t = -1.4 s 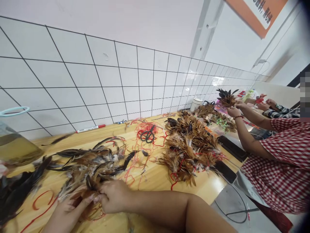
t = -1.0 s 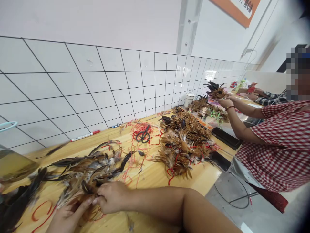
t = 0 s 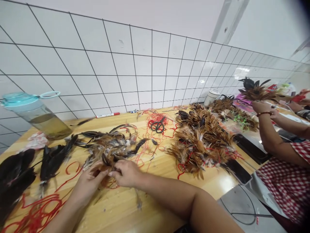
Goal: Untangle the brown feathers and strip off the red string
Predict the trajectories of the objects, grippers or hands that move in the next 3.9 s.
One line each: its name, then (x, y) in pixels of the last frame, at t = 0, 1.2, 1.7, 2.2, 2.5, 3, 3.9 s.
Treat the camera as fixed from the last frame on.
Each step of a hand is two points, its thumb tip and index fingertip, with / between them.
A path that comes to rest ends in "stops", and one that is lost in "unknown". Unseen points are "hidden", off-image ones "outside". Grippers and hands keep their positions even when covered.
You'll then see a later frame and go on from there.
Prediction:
bunch of brown feathers: (108, 164) (132, 136) (132, 138) (124, 144) (119, 150) (121, 147) (136, 136)
left hand: (112, 170)/(109, 168) (96, 151)/(97, 153) (103, 154)/(103, 157) (111, 158)/(113, 161) (113, 160)/(114, 160) (109, 156)/(113, 153) (117, 146)/(119, 145)
right hand: (108, 176)/(113, 173) (130, 143)/(130, 150) (129, 145)/(129, 151) (125, 151)/(124, 158) (126, 156)/(120, 159) (123, 154)/(121, 158) (132, 142)/(133, 147)

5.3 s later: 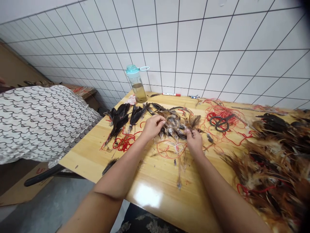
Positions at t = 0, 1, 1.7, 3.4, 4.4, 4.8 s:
bunch of brown feathers: (192, 124) (182, 125) (190, 125) (190, 125) (193, 125) (190, 125)
slender dark brown feather: (155, 95) (155, 95) (155, 95) (160, 96) (188, 125) hidden
left hand: (164, 122)/(166, 123) (176, 130)/(176, 130) (157, 123)/(159, 120) (164, 96)/(161, 94) (178, 124)/(181, 127) (180, 128)/(181, 129)
right hand: (187, 129)/(185, 133) (179, 133)/(179, 137) (184, 130)/(185, 135) (186, 129)/(187, 135) (190, 130)/(186, 133) (186, 130)/(186, 137)

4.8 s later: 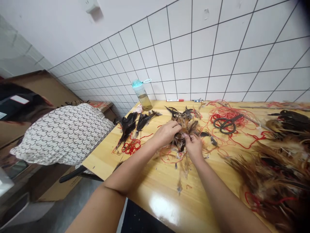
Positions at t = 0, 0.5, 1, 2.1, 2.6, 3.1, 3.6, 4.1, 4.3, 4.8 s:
bunch of brown feathers: (189, 128) (189, 127) (195, 128) (179, 129) (186, 129) (191, 128) (191, 128) (190, 128) (187, 128) (181, 131)
left hand: (178, 131)/(180, 132) (172, 128)/(177, 125) (174, 138)/(178, 137) (176, 139)/(176, 137) (172, 136)/(173, 134) (176, 142)/(176, 143) (177, 140)/(174, 141) (174, 136)/(172, 137) (174, 134)/(172, 136) (174, 137)/(173, 138)
right hand: (185, 133)/(186, 140) (185, 133)/(183, 137) (188, 133)/(186, 135) (179, 137)/(180, 142) (181, 134)/(181, 138) (185, 133)/(183, 136) (185, 132)/(183, 136) (185, 133)/(183, 136) (182, 134)/(182, 138) (174, 138)/(176, 141)

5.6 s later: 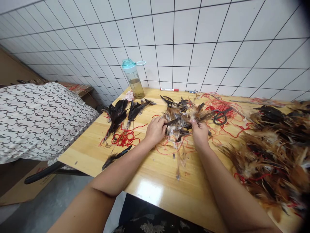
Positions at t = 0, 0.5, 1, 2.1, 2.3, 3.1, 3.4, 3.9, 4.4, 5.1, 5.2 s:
bunch of brown feathers: (200, 115) (197, 116) (196, 116) (192, 118) (191, 118) (189, 118) (184, 119) (182, 120) (180, 120) (177, 121) (177, 121)
left hand: (165, 126)/(168, 125) (179, 131)/(180, 131) (176, 124)/(178, 122) (161, 112)/(160, 107) (160, 111)/(158, 115) (169, 116)/(165, 117) (177, 123)/(172, 122) (177, 124)/(175, 124) (179, 127)/(177, 131) (177, 132)/(175, 133) (177, 131)/(175, 132)
right hand: (192, 119)/(189, 121) (191, 121)/(188, 123) (191, 121)/(188, 124) (186, 122)/(185, 127) (186, 122)/(185, 126) (184, 123)/(183, 128) (179, 125)/(180, 130) (176, 126)/(177, 130) (175, 127)/(175, 133) (173, 133)/(174, 138) (174, 133)/(174, 138)

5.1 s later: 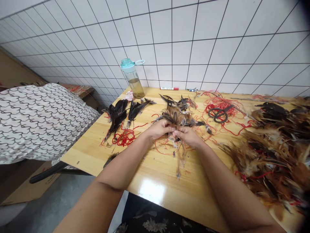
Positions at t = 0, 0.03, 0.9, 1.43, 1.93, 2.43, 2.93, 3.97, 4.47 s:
bunch of brown feathers: (176, 120) (176, 119) (183, 115) (187, 112) (181, 115) (179, 116) (181, 114) (180, 117) (180, 116)
left hand: (177, 130)/(175, 131) (177, 130)/(175, 130) (174, 129)/(176, 130) (173, 129)/(175, 131) (170, 124)/(172, 126) (170, 123)/(173, 124) (171, 121)/(173, 117) (172, 122)/(176, 118) (169, 116)/(169, 114)

